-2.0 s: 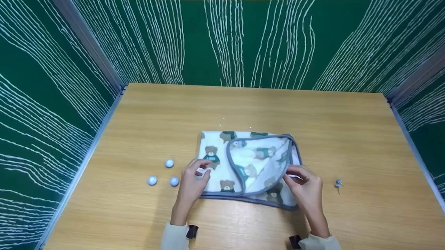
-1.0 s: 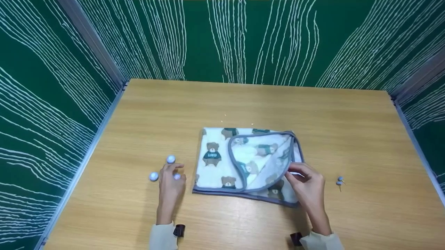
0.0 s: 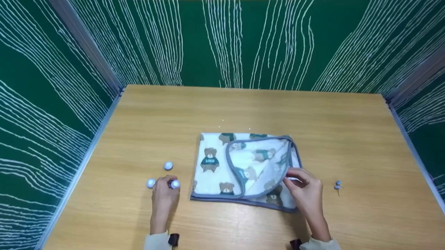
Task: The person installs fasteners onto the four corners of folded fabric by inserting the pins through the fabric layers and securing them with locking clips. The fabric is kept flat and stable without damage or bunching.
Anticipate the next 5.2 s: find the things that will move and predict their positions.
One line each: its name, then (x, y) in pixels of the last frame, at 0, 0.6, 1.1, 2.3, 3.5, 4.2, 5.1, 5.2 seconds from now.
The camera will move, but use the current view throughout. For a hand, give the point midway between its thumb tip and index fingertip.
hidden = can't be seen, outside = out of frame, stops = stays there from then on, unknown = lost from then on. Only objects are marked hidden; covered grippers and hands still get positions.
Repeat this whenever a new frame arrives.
light blue round locking clip: (175, 184) (177, 180) (187, 173) (216, 167) (236, 167) (250, 168) (261, 170) (263, 170)
left hand: (186, 180) (188, 177) (199, 170) (228, 167) (247, 168) (260, 168) (273, 170) (274, 170)

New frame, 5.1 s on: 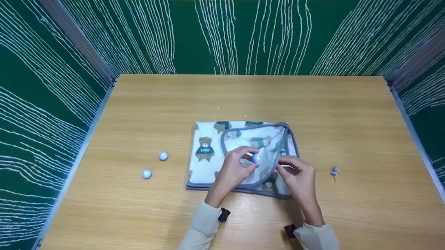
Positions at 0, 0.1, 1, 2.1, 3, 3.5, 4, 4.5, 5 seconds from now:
light blue round locking clip: (256, 158) (258, 158) (265, 160) (268, 161) hidden hidden hidden hidden hidden
blue-headed fastener pin: hidden hidden hidden hidden (245, 140) (228, 140) (230, 147) stops
left hand: (268, 158) (270, 158) (277, 159) (283, 161) (245, 136) (230, 137) (232, 141) (248, 151) (271, 170)
right hand: (285, 160) (285, 160) (284, 161) (283, 162) (289, 161) (297, 163) (306, 163) (310, 163) (320, 163)

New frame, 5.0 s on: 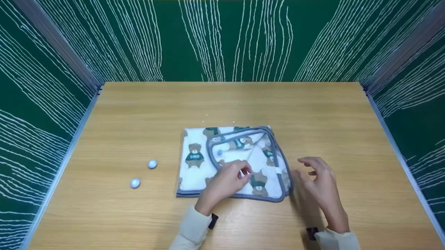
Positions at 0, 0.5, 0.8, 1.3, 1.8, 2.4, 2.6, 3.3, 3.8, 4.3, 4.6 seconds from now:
blue-headed fastener pin: (319, 175) (319, 175) (319, 175) (319, 175) (318, 177) (316, 179) (315, 180) (313, 175) (309, 174) (301, 170) (293, 169)
left hand: (260, 173) (275, 195) (277, 202) (278, 208) (279, 209) (280, 209) (281, 207) (282, 185) (276, 173) (271, 168) (269, 167)
right hand: (306, 165) (315, 170) (320, 170) (322, 174) (323, 182) (320, 178) (322, 176) (321, 172) (317, 171) (309, 168) (301, 167)

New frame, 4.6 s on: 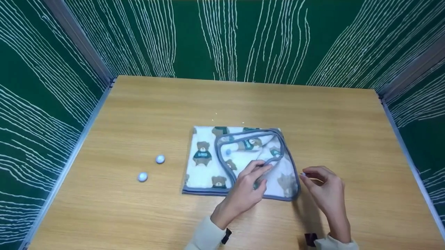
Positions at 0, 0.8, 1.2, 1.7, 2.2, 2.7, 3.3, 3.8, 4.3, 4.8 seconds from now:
blue-headed fastener pin: (303, 174) (282, 171) (275, 170) (272, 168) (270, 167) hidden hidden hidden hidden hidden
left hand: (278, 171) (274, 167) (273, 167) (273, 170) (273, 169) (272, 169) (276, 178) (252, 176) (184, 161) (163, 174)
right hand: (310, 173) (290, 169) (283, 168) stops

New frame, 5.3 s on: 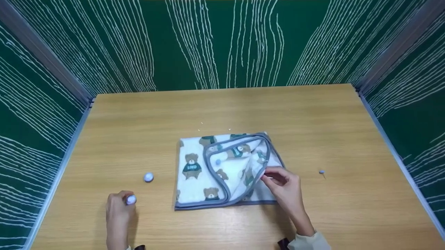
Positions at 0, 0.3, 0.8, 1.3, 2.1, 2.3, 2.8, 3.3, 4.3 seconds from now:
light blue round locking clip: (131, 200) (132, 200) (135, 194) (153, 183) (179, 175) (193, 173) (226, 175) (244, 174) (249, 175)
left hand: (141, 199) (143, 197) (148, 192) (165, 181) (191, 173) (204, 172) (238, 173) (254, 173) (260, 173)

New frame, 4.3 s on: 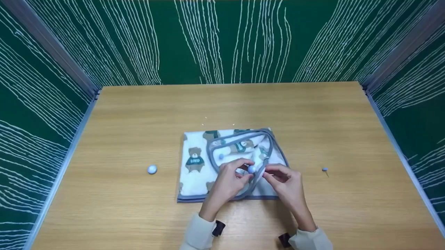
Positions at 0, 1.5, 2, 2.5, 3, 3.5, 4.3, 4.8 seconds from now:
left hand: (263, 168) (227, 146) (213, 159) (213, 162) (232, 167) (272, 192) (296, 210) (297, 208)
right hand: (272, 169) (275, 173) (284, 173) (293, 171) (308, 169) (324, 167) (327, 178) (329, 183)

